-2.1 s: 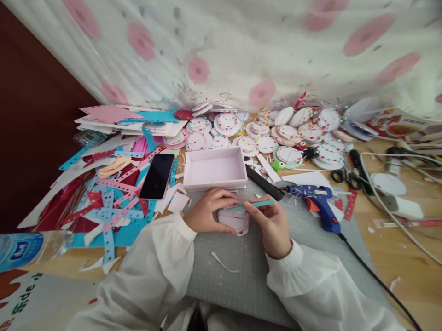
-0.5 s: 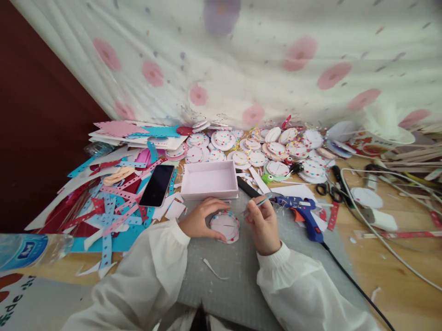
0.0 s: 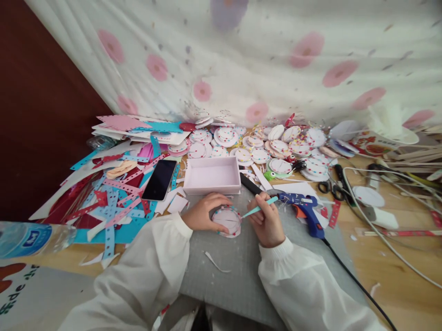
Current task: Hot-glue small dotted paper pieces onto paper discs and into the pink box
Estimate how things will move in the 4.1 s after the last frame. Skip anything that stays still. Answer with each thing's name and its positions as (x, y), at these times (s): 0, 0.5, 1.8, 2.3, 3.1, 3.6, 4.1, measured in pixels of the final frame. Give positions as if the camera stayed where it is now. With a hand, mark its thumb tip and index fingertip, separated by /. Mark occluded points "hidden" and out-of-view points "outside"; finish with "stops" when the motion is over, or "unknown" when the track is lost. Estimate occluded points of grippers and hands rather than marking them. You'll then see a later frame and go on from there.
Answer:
teal tweezers: (258, 209) (260, 203) (257, 200) (260, 200) (265, 198) (260, 199) (244, 187)
right hand: (258, 195)/(263, 208) (263, 191)/(261, 202) (259, 197)/(261, 200) (260, 197)/(262, 199) (263, 196)/(261, 195) (249, 199)/(255, 198) (238, 186)/(235, 186)

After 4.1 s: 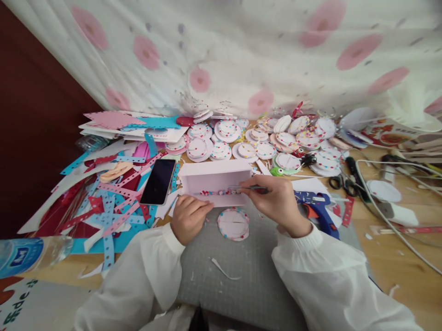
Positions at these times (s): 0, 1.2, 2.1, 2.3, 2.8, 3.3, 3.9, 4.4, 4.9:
teal tweezers: (251, 189) (241, 193) (246, 191) (247, 186) (241, 190) (246, 186) (238, 191) (236, 193) (248, 185)
right hand: (245, 188)/(241, 188) (246, 190)/(239, 195) (245, 193)/(243, 192) (240, 188)/(242, 187) (229, 191)/(237, 196) (235, 187)/(240, 189) (232, 190)/(237, 194) (232, 191)/(240, 198) (240, 180)/(245, 187)

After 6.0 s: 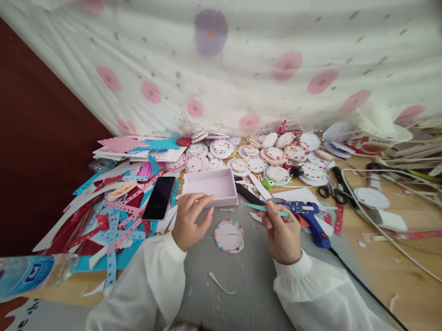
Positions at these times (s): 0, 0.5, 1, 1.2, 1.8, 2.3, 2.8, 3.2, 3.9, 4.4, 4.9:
teal tweezers: (264, 209) (252, 220) (246, 220) (247, 220) (248, 218) (257, 212) (263, 212) (262, 216) (251, 218) stops
left hand: (211, 209)/(215, 199) (223, 221)/(225, 216) (224, 219)/(226, 217) (223, 218)/(226, 218) (221, 218)/(225, 218) (212, 208)/(217, 205) (208, 190)/(204, 194) (218, 207)/(223, 203) (225, 217)/(231, 214) (230, 221)/(229, 213) (227, 218)/(228, 218)
right hand: (270, 203)/(268, 212) (253, 214)/(252, 221) (247, 215)/(248, 223) (248, 214)/(249, 221) (250, 212)/(251, 220) (261, 207)/(262, 215) (267, 207)/(265, 215) (265, 210)/(263, 217) (254, 213)/(255, 220) (254, 212)/(256, 218) (252, 215)/(251, 215)

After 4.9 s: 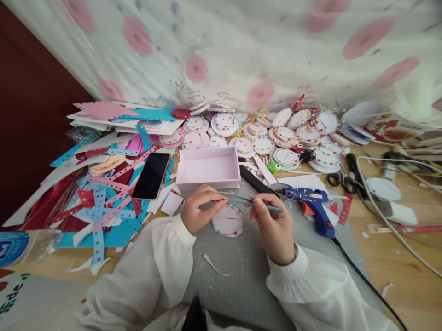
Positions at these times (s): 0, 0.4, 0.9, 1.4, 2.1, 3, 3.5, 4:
teal tweezers: (254, 203) (257, 201) (256, 203) (255, 204) (270, 202) (200, 254) (203, 229) (202, 229)
blue hot glue gun: (314, 202) (314, 202) (314, 202) (314, 202) (314, 202) (314, 202) (347, 198) (277, 190)
tiny red decorative dot: hidden (225, 198) (225, 197) (226, 199) hidden hidden hidden (224, 210)
left hand: (225, 202)/(227, 202) (222, 200)/(228, 201) (222, 199)/(225, 203) (223, 201)/(226, 203) (152, 203)/(164, 218) (212, 236)/(205, 251) (213, 220)/(207, 231) (214, 222)/(205, 232)
right hand: (255, 200)/(253, 200) (252, 202)/(253, 198) (252, 202)/(252, 201) (252, 203)/(253, 202) (266, 200)/(266, 198) (297, 218)/(330, 208) (317, 207)/(353, 201) (269, 202)/(285, 194)

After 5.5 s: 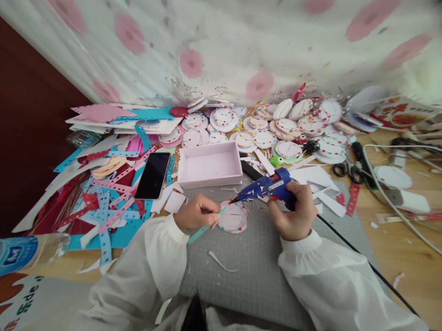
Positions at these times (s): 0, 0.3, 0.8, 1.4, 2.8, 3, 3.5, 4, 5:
teal tweezers: (208, 224) (208, 225) (205, 226) (208, 224) (247, 201) (245, 201) stops
blue hot glue gun: (275, 185) (282, 185) (333, 185) (329, 197) stops
left hand: (220, 218)/(209, 229) (220, 218)/(209, 229) (216, 218)/(212, 231) (217, 210)/(215, 224) (234, 235)/(234, 199) stops
right hand: (270, 197)/(283, 189) (273, 197)/(288, 189) (311, 196)/(342, 194) (229, 240)/(220, 236) (243, 199)/(250, 204) stops

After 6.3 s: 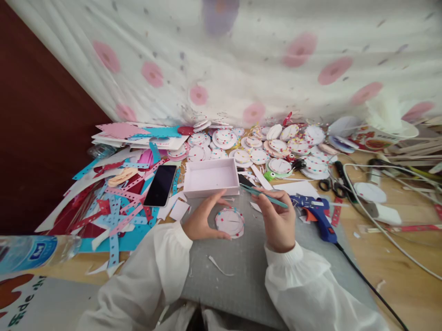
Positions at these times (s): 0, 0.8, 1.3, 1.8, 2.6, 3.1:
teal tweezers: (265, 196) (258, 197) (251, 201) (251, 201) (241, 202) (235, 199)
left hand: (231, 241)/(226, 190) (221, 215)/(220, 201) stops
right hand: (262, 197)/(268, 196) (254, 198)/(258, 198) (247, 202)/(251, 199) (247, 200)/(246, 199) (236, 202)/(233, 197) (232, 196)/(230, 196)

